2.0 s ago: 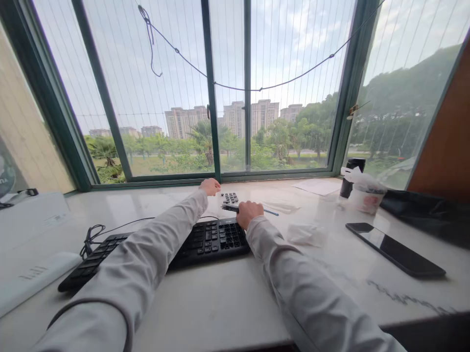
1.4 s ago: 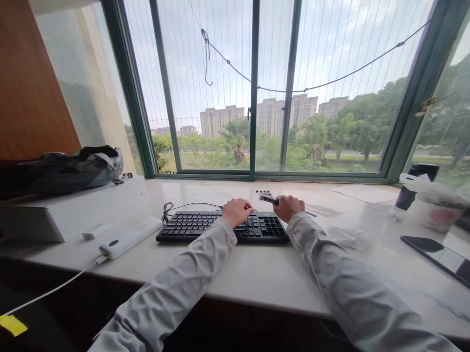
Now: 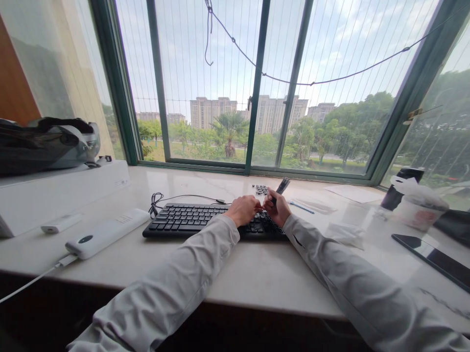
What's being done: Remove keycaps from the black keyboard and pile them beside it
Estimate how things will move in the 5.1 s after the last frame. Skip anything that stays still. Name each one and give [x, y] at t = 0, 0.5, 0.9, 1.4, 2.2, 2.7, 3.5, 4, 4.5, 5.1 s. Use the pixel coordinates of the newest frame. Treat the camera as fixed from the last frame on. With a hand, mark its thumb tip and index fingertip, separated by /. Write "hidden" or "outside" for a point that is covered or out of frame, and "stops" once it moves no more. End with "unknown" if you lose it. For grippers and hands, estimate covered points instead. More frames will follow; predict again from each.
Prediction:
black keycap puller: [279, 192] [281, 191] [280, 192] [279, 192] [274, 191] [275, 192] [279, 192] [265, 198] stops
left hand: [263, 210]/[260, 211] [262, 209]/[258, 208] [260, 210]/[256, 209] [258, 210]/[256, 209] [258, 211]/[254, 210] [262, 214]/[259, 212] [264, 212]/[259, 212] [258, 198]/[255, 196] [258, 203]/[258, 197] [260, 204]/[256, 200]
right hand: [267, 187]/[271, 198] [268, 186]/[273, 197] [266, 188]/[270, 198] [265, 188]/[271, 198] [261, 189]/[266, 197] [264, 187]/[271, 201] [263, 190]/[273, 202] [261, 199]/[264, 200] [259, 200]/[260, 202] [260, 199]/[261, 204]

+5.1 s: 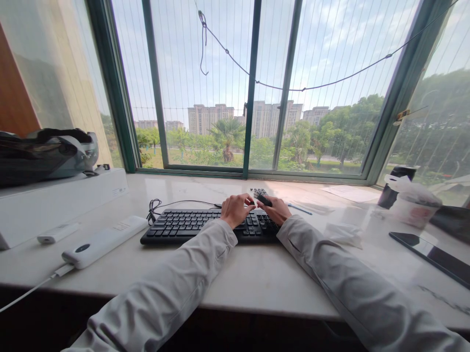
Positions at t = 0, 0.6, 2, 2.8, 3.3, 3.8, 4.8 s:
black keycap: [249, 202] [247, 205] [252, 188] hidden hidden hidden hidden
left hand: [258, 207]/[254, 203] [251, 209]/[248, 205] [251, 190]/[250, 190] [252, 192]/[251, 191] [253, 192]/[251, 192] [252, 192]/[251, 191] [256, 205]/[255, 206]
right hand: [258, 202]/[259, 206] [270, 206]/[270, 207] unknown

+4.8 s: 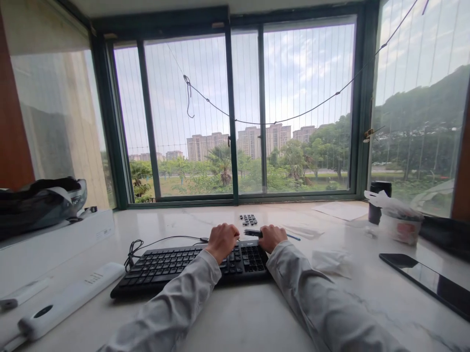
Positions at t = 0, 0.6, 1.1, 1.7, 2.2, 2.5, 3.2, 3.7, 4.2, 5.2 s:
black keycap puller: [254, 233] [262, 219] [264, 219] [256, 223] stops
left hand: [239, 237]/[239, 237] [243, 243]/[242, 244] [244, 245]/[244, 244] [246, 252]/[244, 251] [241, 251]/[244, 251] [240, 251]/[240, 252] stops
right hand: [262, 238]/[262, 237] [256, 221]/[257, 227] [252, 216]/[254, 224] [243, 224]/[245, 231] stops

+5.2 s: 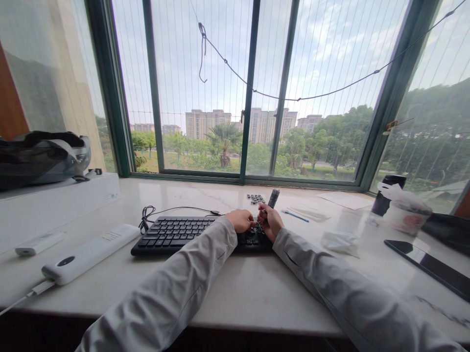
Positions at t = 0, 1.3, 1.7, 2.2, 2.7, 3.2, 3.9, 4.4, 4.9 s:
left hand: [255, 226]/[253, 229] [259, 235]/[258, 232] [260, 233]/[259, 230] [260, 225]/[255, 226] [258, 225]/[254, 228] [258, 225]/[253, 229] [255, 231]/[256, 229] [258, 233]/[256, 231] unknown
right hand: [259, 203]/[261, 209] [262, 198]/[268, 215] [263, 197]/[270, 213] [263, 199]/[268, 210] [262, 201]/[267, 210] [262, 203]/[267, 210] [258, 201]/[266, 214] [255, 206]/[265, 218] [254, 209]/[265, 219]

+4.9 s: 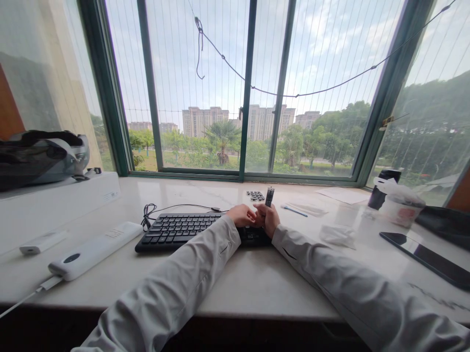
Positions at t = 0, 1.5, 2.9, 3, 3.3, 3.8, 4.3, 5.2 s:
black keycap puller: [269, 199] [261, 201] [269, 202] [268, 204] [266, 209] stops
black keycap: hidden [248, 202] [244, 204] [244, 204] [241, 197] [247, 189] [250, 194] hidden
right hand: [254, 205]/[265, 214] [255, 204]/[258, 211] [271, 204]/[270, 205] [271, 207]/[270, 208] [274, 214]/[275, 211] stops

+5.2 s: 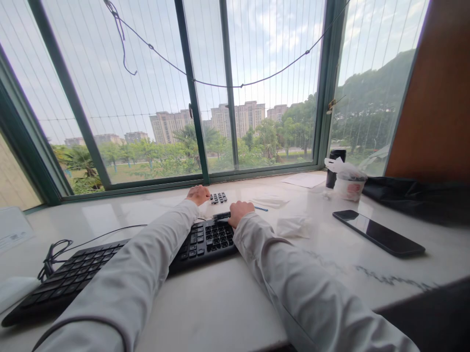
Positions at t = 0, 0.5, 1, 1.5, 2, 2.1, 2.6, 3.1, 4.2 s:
black keycap puller: [222, 216] [216, 206] [227, 190] [222, 202] [221, 204] [220, 203] [216, 207] [215, 215] [209, 220]
left hand: [210, 198]/[208, 200] [196, 206]/[193, 205] [203, 226]/[204, 226] [205, 233]/[204, 236] [202, 234]/[202, 237] [201, 237]/[203, 239] [209, 241]/[208, 239] [207, 239]/[208, 237] [196, 224]/[198, 218]
right hand: [230, 218]/[231, 211] [223, 206]/[224, 207] [214, 194]/[215, 204] [207, 204]/[210, 212] [206, 206]/[210, 215] [205, 206]/[209, 216] [198, 212]/[212, 225] [192, 220]/[206, 231] [209, 222]/[207, 221]

